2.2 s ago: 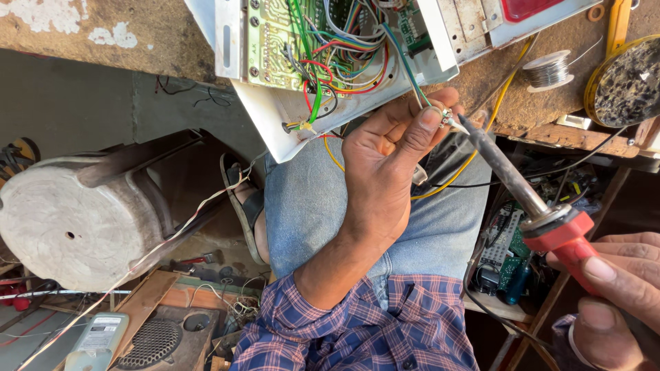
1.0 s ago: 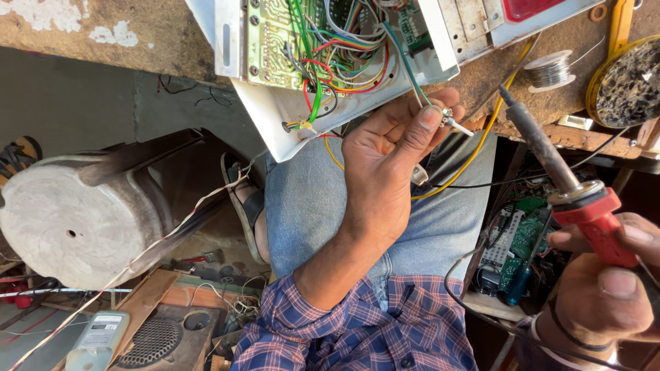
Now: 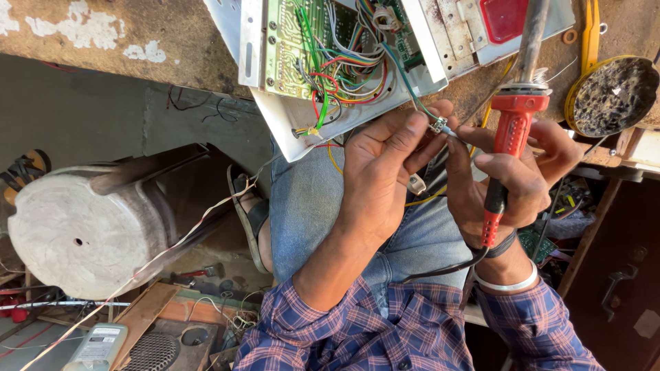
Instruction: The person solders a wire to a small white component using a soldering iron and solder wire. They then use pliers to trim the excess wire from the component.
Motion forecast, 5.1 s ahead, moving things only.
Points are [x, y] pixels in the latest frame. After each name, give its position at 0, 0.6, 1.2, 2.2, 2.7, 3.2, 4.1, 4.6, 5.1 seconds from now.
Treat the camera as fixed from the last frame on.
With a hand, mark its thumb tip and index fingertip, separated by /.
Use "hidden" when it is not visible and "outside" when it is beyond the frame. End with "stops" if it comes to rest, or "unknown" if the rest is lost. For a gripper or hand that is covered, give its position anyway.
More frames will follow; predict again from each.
red-handled soldering iron: [520, 101] [521, 102] [521, 101] [521, 119] [523, 104] [526, 102] [514, 238] [505, 236] [527, 240]
left hand: [415, 124]/[433, 109] [416, 128]/[431, 113] [422, 128]/[431, 122] [424, 133]/[435, 120] [429, 135]/[437, 123] [430, 134]/[438, 125] [425, 132]/[435, 121] stops
right hand: [452, 140]/[489, 156] [452, 143]/[494, 157] [450, 143]/[495, 158] [451, 159]/[498, 174] [457, 152]/[503, 165] [459, 155]/[509, 161] [533, 299]/[534, 262] [521, 286]/[515, 262] [534, 288]/[531, 266]

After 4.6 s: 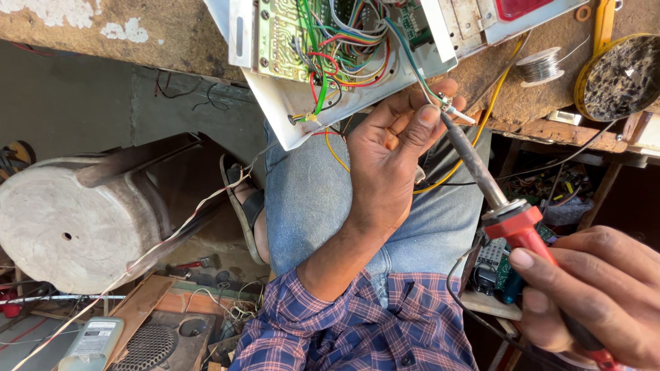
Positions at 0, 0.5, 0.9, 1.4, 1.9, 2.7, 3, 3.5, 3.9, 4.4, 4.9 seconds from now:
red-handled soldering iron: [511, 221] [535, 224] [524, 225] [513, 221] [520, 222] [509, 222] [507, 221] [501, 221] [517, 225] [518, 226] [506, 223]
right hand: [527, 272]/[522, 248] [540, 274]/[539, 251] [538, 274]/[534, 250] [530, 272]/[525, 247] [537, 270]/[534, 245] [524, 267]/[521, 247] [521, 269]/[518, 246] [523, 264]/[513, 243] [530, 267]/[532, 249] [533, 272]/[533, 251] [519, 265]/[518, 246]

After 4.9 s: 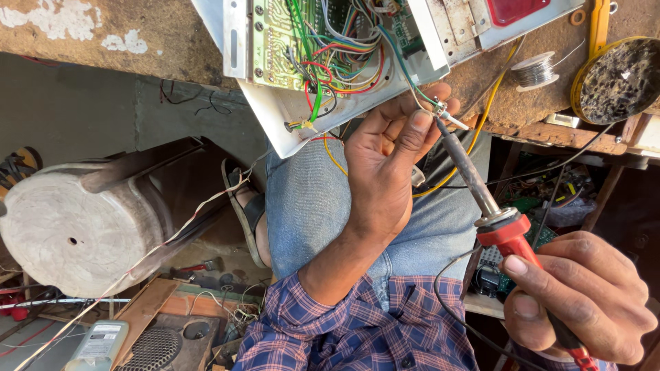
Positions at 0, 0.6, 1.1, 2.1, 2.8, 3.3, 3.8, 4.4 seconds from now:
red-handled soldering iron: [503, 229] [502, 224] [527, 232] [561, 232] hidden hidden hidden hidden
right hand: [517, 271]/[516, 252] [524, 264]/[517, 246] [543, 293]/[546, 259] [584, 292]/[597, 251] outside unknown

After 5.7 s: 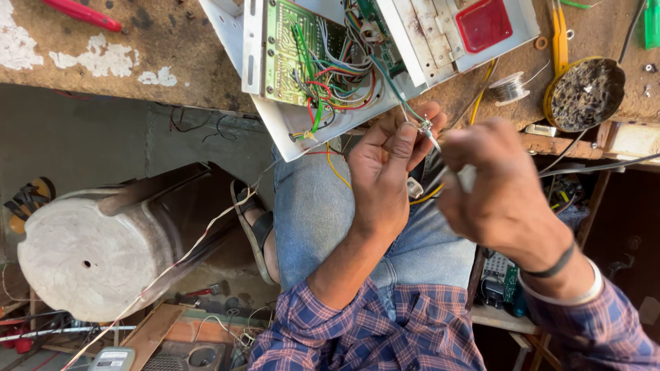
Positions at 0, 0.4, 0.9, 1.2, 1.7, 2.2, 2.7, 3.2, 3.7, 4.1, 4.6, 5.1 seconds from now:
right hand: [457, 170]/[453, 142] [485, 136]/[510, 119] [426, 127]/[465, 112] [432, 118]/[483, 107] [432, 131]/[440, 119] [425, 131]/[476, 116] [425, 117]/[441, 113] [483, 98]/[502, 85] [427, 120]/[434, 115] [433, 109]/[448, 109] [432, 117]/[439, 112] [462, 116]/[466, 97]

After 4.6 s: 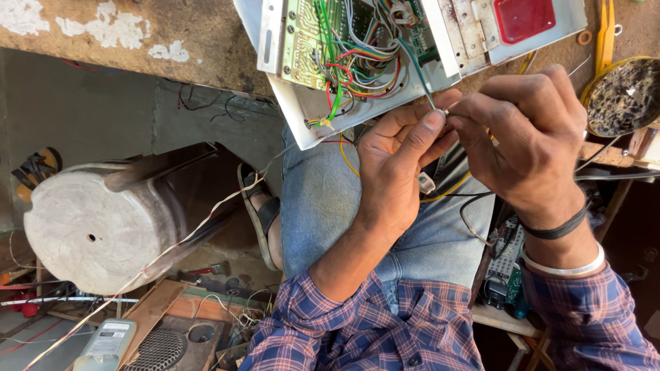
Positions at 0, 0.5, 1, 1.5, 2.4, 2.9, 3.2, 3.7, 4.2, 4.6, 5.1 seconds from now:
small metal potentiometer with wires: [444, 114] [446, 121] [448, 119] [448, 123] [449, 116] [438, 113] [437, 112] [440, 125] [436, 129] [436, 127] [439, 124]
left hand: [430, 119]/[441, 108] [430, 120]/[437, 107] [428, 119]/[439, 107] [424, 117]/[440, 105] [423, 118]/[439, 104] [418, 115]/[438, 105] stops
right hand: [454, 108]/[463, 103] [487, 109]/[492, 89] [448, 112]/[463, 103] [461, 123]/[485, 93] [438, 117]/[459, 97] [440, 115]/[451, 113] [436, 110]/[452, 104] [438, 121]/[454, 109] [445, 126]/[448, 116] [442, 121]/[453, 112] [446, 126]/[462, 112]

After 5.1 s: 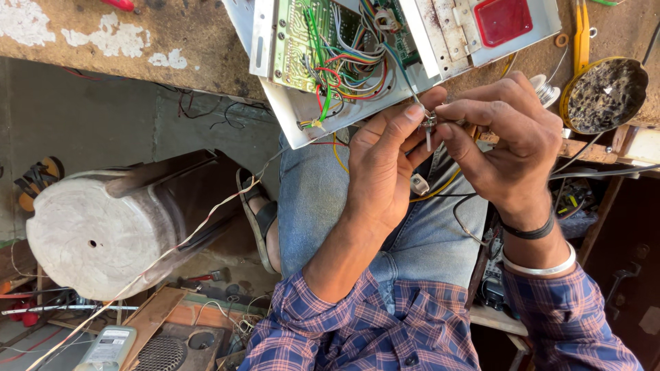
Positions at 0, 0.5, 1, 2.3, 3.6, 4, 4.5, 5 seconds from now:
right hand: [435, 124]/[449, 109] [436, 125]/[453, 116] [439, 120]/[447, 111] [445, 122]/[452, 106] [435, 121]/[448, 106] [437, 116]/[447, 108] [465, 123]/[483, 99] [446, 131]/[463, 130]

